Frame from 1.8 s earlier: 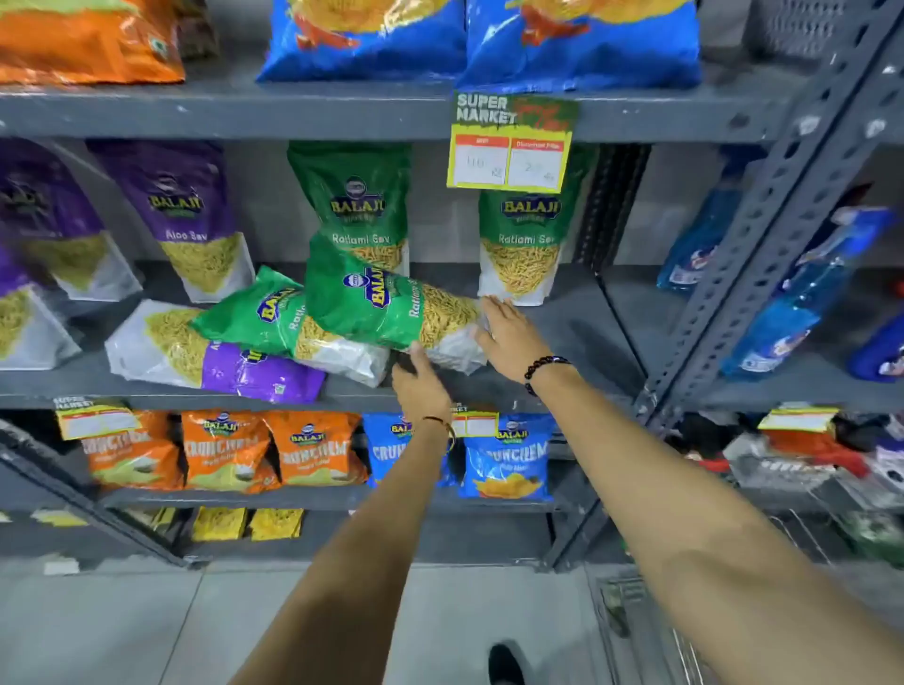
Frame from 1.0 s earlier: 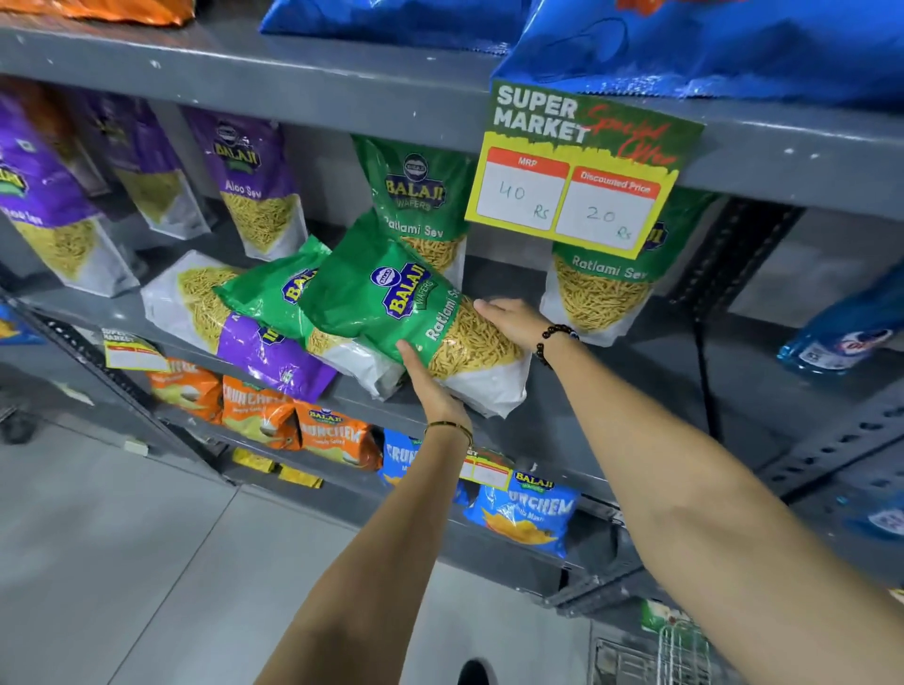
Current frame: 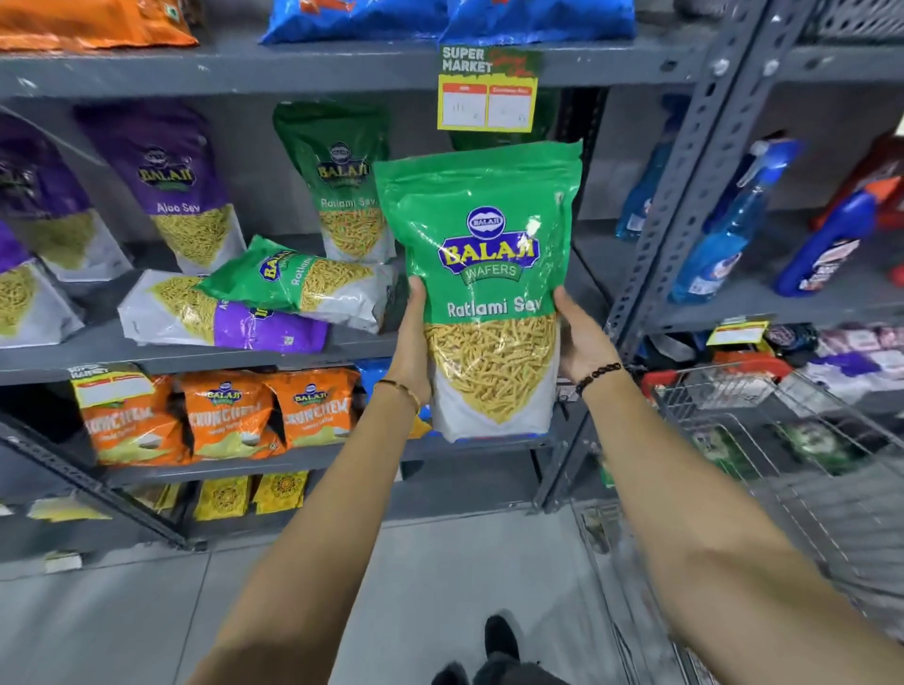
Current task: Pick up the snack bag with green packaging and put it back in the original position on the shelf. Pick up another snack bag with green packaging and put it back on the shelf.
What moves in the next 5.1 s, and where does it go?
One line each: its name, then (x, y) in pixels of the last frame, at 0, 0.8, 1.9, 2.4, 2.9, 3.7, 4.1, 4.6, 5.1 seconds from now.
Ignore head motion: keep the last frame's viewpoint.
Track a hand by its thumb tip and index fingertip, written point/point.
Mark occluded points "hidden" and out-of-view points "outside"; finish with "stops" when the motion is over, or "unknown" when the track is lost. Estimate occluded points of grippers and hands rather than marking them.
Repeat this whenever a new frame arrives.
green Ratlami Sev bag: (487, 290) (512, 235) (534, 234) stops
green Ratlami Sev bag: (299, 284) (299, 284) (299, 284) (293, 277) (304, 281) (295, 257) (293, 244) (340, 225) (368, 225)
left hand: (419, 279)/(456, 284) (469, 224)/(484, 229) (376, 293)/(387, 309) (288, 293)/(313, 315) (288, 295)/(316, 316) (249, 267)/(282, 288) (232, 250)/(275, 270) (298, 242)/(314, 243) (325, 240)/(338, 238)
right hand: (543, 293)/(528, 292) (560, 231)/(555, 229) (497, 296)/(501, 300) (350, 253)/(365, 249) (330, 261)/(346, 268) (353, 274)/(360, 280) (369, 272)/(373, 266) (398, 250)/(402, 250) (417, 251)/(417, 244)

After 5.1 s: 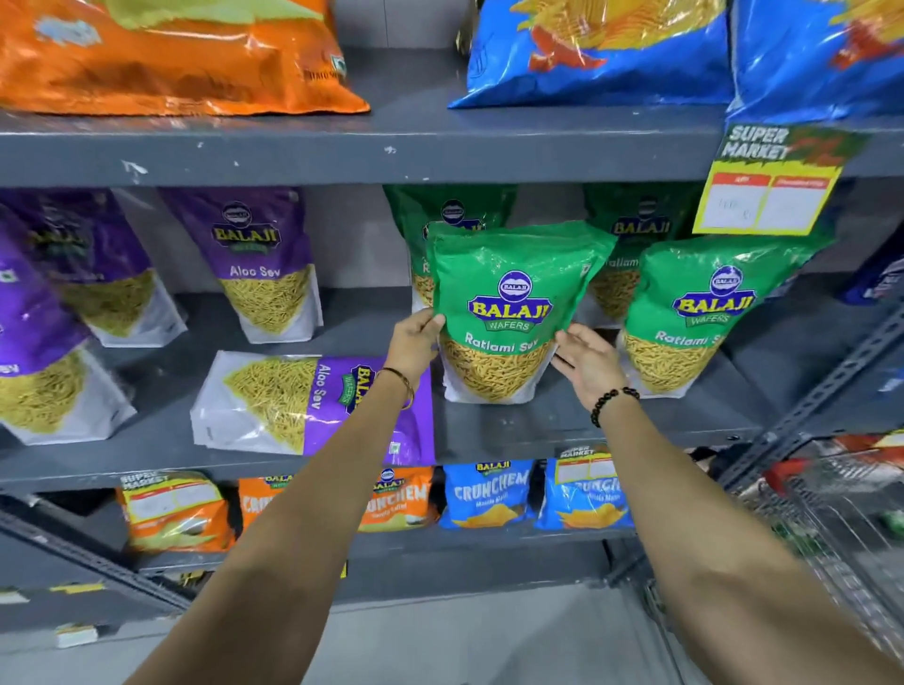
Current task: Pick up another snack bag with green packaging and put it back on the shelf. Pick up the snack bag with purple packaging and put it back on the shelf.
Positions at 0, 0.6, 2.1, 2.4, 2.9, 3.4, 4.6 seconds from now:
green Ratlami Sev bag: (506, 314) (536, 321) stops
purple Aloo Sev bag: (311, 405) (316, 408) (76, 378) (161, 356) (225, 320) (232, 323) (213, 334)
left hand: (440, 323)/(453, 319) (282, 355)/(278, 355) (113, 421)/(143, 394) (167, 414)/(180, 392) (220, 386)/(218, 361) (233, 415)/(220, 395) (220, 423)/(209, 397)
right hand: (553, 339)/(553, 330) (500, 427)/(490, 424) (198, 351)/(226, 320) (286, 338)/(270, 328) (303, 357)/(303, 332) (269, 414)/(298, 378) (269, 423)/(300, 388)

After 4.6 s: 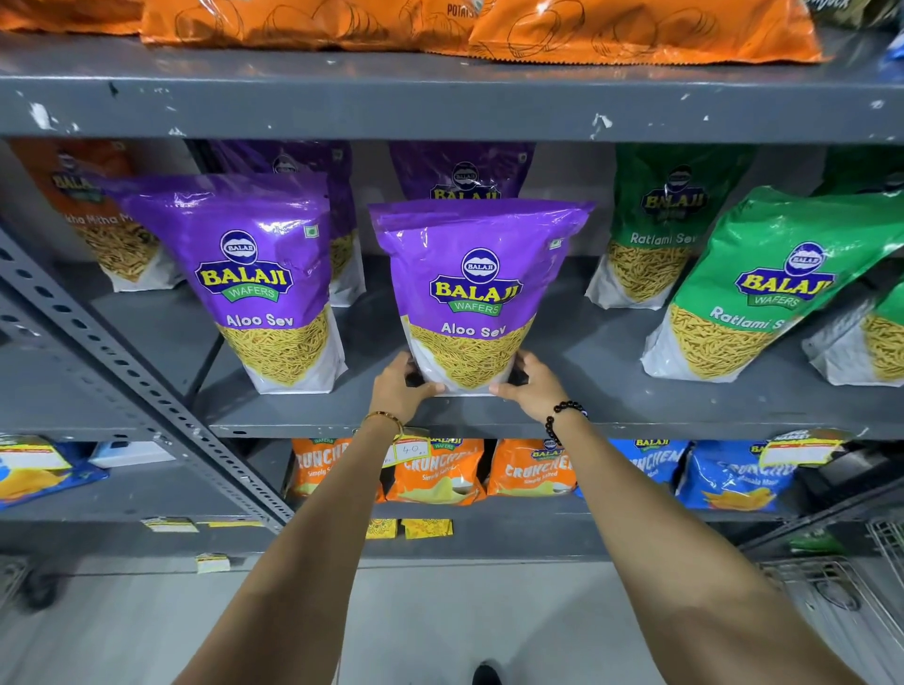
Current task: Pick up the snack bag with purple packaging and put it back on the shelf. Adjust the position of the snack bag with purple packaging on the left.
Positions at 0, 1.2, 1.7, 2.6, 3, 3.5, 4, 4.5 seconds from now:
purple Aloo Sev bag: (251, 284) (251, 284) (274, 284) (272, 288) (272, 289) (275, 302) stops
left hand: (444, 384)/(422, 359) (257, 408)/(234, 385) (278, 393)/(249, 358) (263, 396)/(250, 370) (261, 396)/(250, 372) (266, 425)/(246, 395) (491, 437)/(484, 409) (681, 384)/(641, 350)
right hand: (488, 387)/(504, 354) (326, 407)/(366, 376) (315, 393)/(352, 343) (317, 396)/(340, 361) (317, 396)/(340, 361) (346, 423)/(376, 372) (586, 426)/(618, 405) (720, 391)/(762, 355)

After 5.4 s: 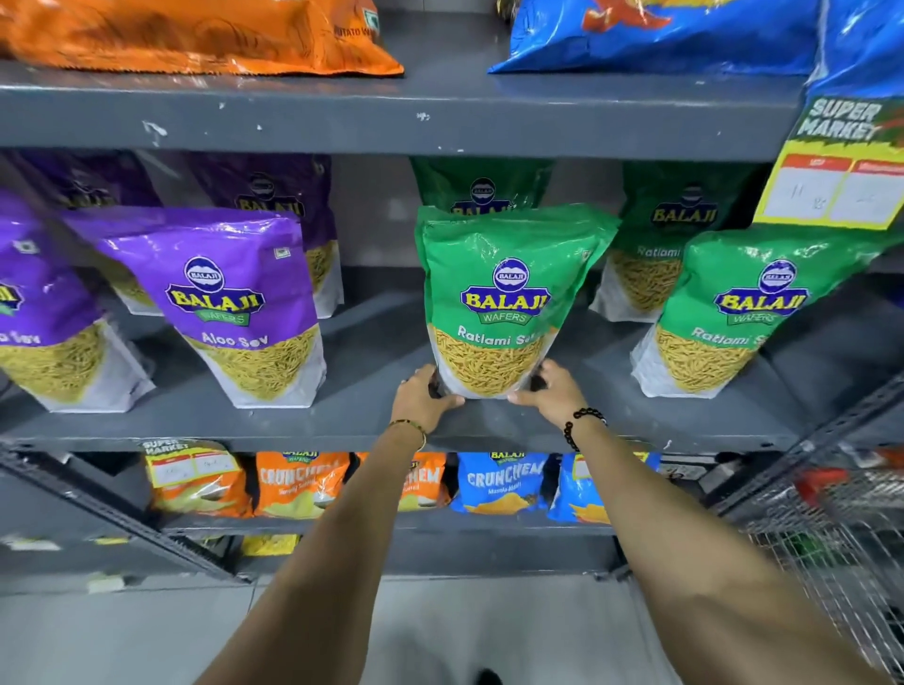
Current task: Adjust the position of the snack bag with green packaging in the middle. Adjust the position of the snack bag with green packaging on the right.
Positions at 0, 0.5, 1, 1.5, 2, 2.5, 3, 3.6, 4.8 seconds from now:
left hand: (463, 398)/(441, 379) (461, 407)/(445, 385) (454, 402)/(439, 381) (454, 404)/(440, 383) (453, 402)/(440, 382) (445, 421)/(428, 388) (583, 443)/(563, 411) (670, 401)/(623, 359) (668, 398)/(635, 371)
right hand: (505, 398)/(519, 371) (508, 409)/(521, 376) (511, 406)/(518, 380) (511, 404)/(517, 378) (510, 405)/(517, 378) (536, 421)/(555, 384) (674, 432)/(706, 414) (705, 397)/(718, 352) (706, 401)/(712, 363)

